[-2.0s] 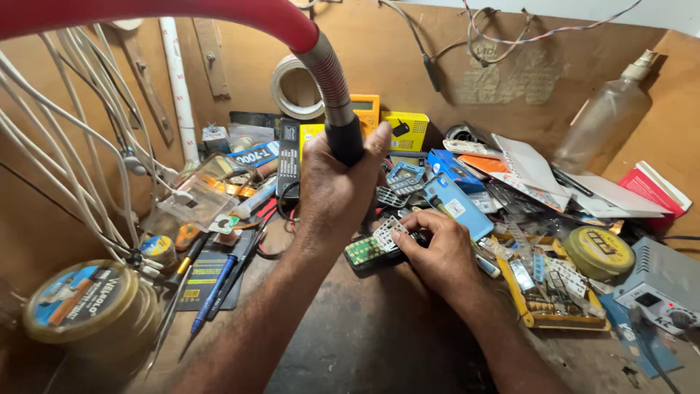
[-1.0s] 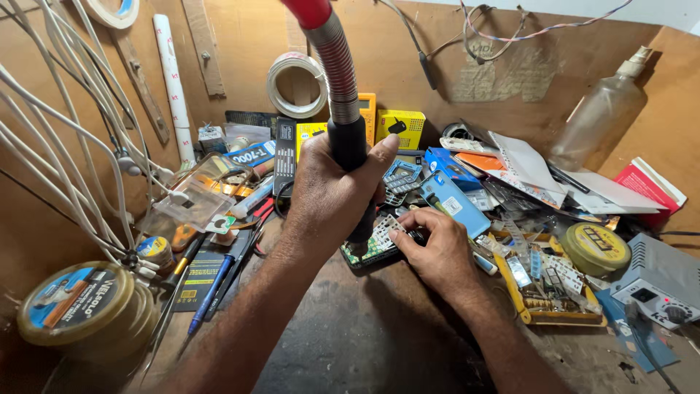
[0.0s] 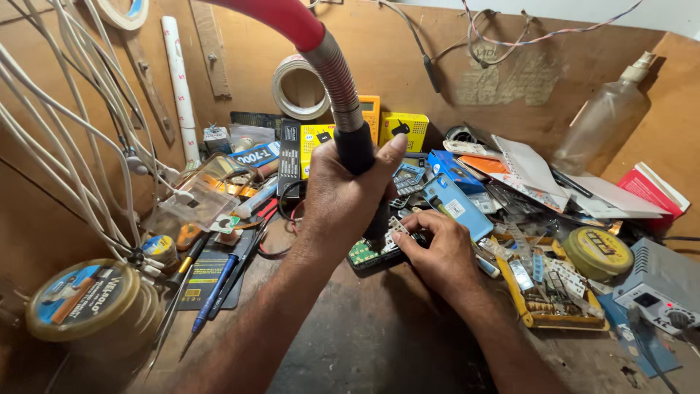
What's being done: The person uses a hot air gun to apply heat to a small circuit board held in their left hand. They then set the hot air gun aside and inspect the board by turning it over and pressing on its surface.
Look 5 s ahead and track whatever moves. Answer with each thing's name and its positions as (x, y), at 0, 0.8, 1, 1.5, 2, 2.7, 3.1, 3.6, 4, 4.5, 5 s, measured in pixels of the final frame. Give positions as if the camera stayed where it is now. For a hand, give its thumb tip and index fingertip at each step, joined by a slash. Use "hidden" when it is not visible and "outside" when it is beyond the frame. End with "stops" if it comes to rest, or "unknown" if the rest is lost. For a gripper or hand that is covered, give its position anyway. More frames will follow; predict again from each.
hot air gun with black handle and red hose: (355, 151) (324, 136) (323, 137) (330, 143) (330, 138) (351, 158) (333, 144) (324, 148) (337, 152) (345, 155) (329, 157)
left hand: (398, 141)/(390, 168) (367, 126)/(359, 156) (369, 123)/(362, 152) (378, 128)/(370, 157) (377, 126)/(370, 159) (393, 142)/(382, 173) (382, 129)/(376, 158) (371, 136)/(362, 164) (381, 139)/(372, 163) (395, 143)/(385, 172) (379, 147)/(369, 183)

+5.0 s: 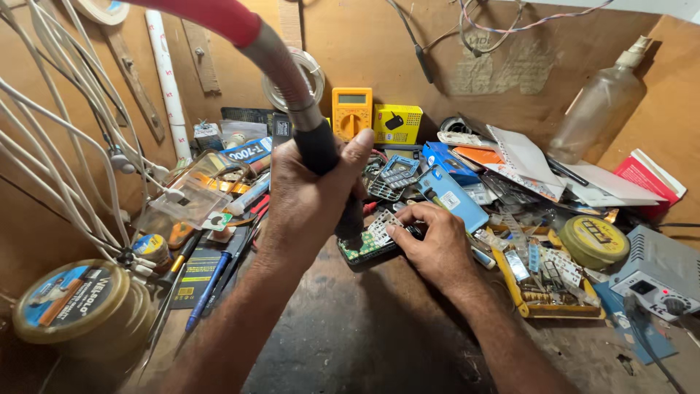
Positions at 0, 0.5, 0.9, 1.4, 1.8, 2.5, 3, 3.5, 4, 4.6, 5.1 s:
hot air gun with black handle and red hose: (318, 151) (306, 142) (326, 143) (333, 139) (320, 136) (309, 135) (334, 140) (320, 141) (331, 137) (316, 133) (330, 143)
left hand: (369, 140)/(360, 177) (355, 129)/(344, 167) (372, 128)/(363, 160) (379, 128)/(369, 161) (369, 123)/(362, 157) (357, 125)/(347, 154) (383, 128)/(375, 158) (370, 126)/(368, 152) (375, 125)/(367, 156) (365, 124)/(358, 156) (373, 132)/(366, 164)

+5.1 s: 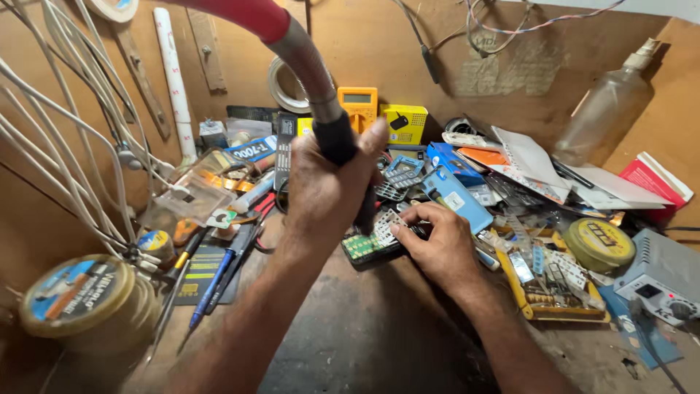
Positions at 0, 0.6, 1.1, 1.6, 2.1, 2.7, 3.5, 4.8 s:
hot air gun with black handle and red hose: (336, 141) (328, 139) (336, 143) (319, 142) (321, 141) (337, 142) (320, 139) (320, 144)
left hand: (378, 130)/(371, 163) (377, 126)/(373, 157) (379, 128)/(374, 161) (362, 130)/(355, 165) (365, 130)/(357, 162) (387, 129)/(381, 162) (367, 121)/(365, 155) (361, 128)/(357, 161)

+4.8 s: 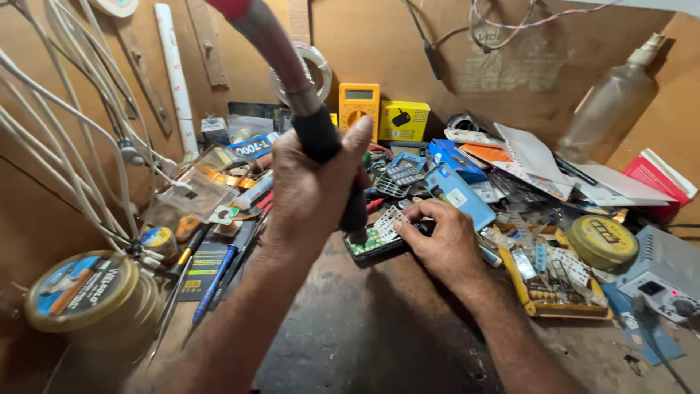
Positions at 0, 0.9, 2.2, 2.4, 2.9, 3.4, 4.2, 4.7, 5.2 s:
hot air gun with black handle and red hose: (319, 138) (311, 135) (320, 137) (319, 142) (322, 143) (322, 135) (329, 136) (329, 133) (334, 141)
left hand: (361, 122)/(356, 155) (363, 121)/(355, 158) (369, 119)/(364, 155) (365, 123)/(360, 158) (365, 125)/(360, 161) (367, 123)/(358, 154) (378, 121)/(372, 152) (376, 119)/(371, 150) (376, 124)/(371, 157)

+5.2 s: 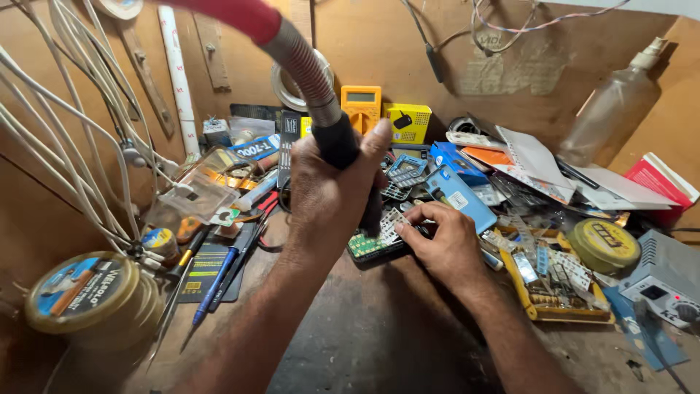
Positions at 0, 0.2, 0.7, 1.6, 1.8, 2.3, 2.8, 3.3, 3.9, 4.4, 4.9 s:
hot air gun with black handle and red hose: (337, 144) (341, 143) (328, 144) (311, 145) (315, 147) (342, 146) (329, 148) (313, 149) (298, 188) (337, 214) (341, 209)
left hand: (379, 128)/(373, 160) (384, 129)/(375, 166) (372, 124)/(369, 159) (360, 130)/(353, 165) (357, 127)/(350, 166) (386, 130)/(378, 161) (372, 127)/(366, 165) (362, 128)/(353, 165) (344, 141)/(327, 172) (390, 205)/(356, 173) (330, 351)/(236, 273)
right hand: (398, 225)/(408, 221) (402, 225)/(411, 222) (402, 225)/(411, 222) (401, 226)/(412, 222) (399, 224)/(410, 220) (398, 225)/(407, 221) (401, 225)/(412, 221) (400, 226)/(410, 222) (413, 197)/(419, 201) (393, 177)/(368, 219) (342, 218)/(337, 227)

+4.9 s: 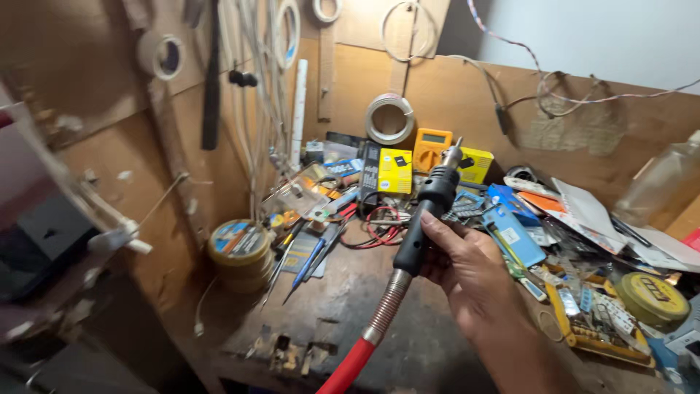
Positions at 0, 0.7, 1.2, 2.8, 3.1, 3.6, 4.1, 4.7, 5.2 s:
hot air gun with black handle and red hose: (429, 213) (13, 205) outside hidden hidden hidden hidden hidden hidden
left hand: (417, 297)/(356, 242) (83, 360)/(50, 323) outside unknown
right hand: (430, 218)/(423, 226) (36, 375)/(69, 312) (14, 332)/(40, 286) (220, 302)/(220, 296) (250, 281)/(246, 277) (353, 233)/(346, 220) (470, 190)/(508, 137) (498, 213)/(507, 197) (486, 224)/(488, 219)

